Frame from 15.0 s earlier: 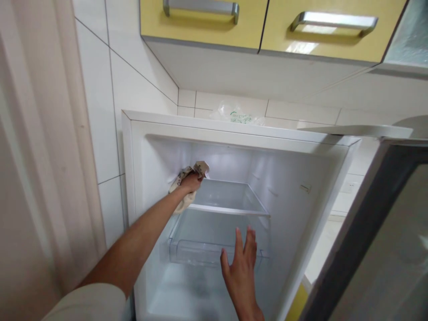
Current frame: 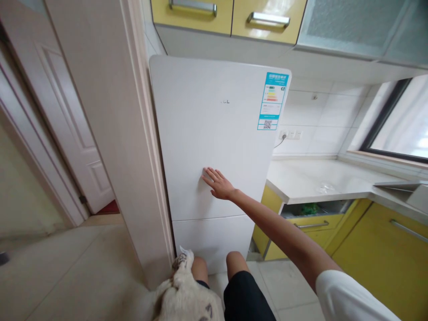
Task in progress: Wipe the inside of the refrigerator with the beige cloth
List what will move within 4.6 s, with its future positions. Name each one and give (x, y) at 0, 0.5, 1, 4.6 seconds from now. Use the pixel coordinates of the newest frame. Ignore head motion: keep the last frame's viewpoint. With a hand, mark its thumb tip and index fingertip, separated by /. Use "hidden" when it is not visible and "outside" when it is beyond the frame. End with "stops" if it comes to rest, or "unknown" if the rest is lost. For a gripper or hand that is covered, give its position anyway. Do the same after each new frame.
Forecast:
beige patterned cloth: hidden hidden (216, 243) (292, 185)
right hand: (214, 191)/(202, 177) (206, 206)/(202, 185) (258, 260)/(235, 241) (240, 295)/(242, 278)

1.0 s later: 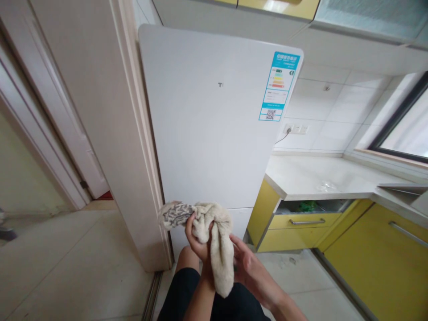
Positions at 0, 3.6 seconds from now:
beige patterned cloth: (209, 234) (291, 182)
left hand: (213, 220)/(197, 211) (188, 290)/(177, 274)
right hand: (245, 258)/(225, 235) (229, 283)/(232, 268)

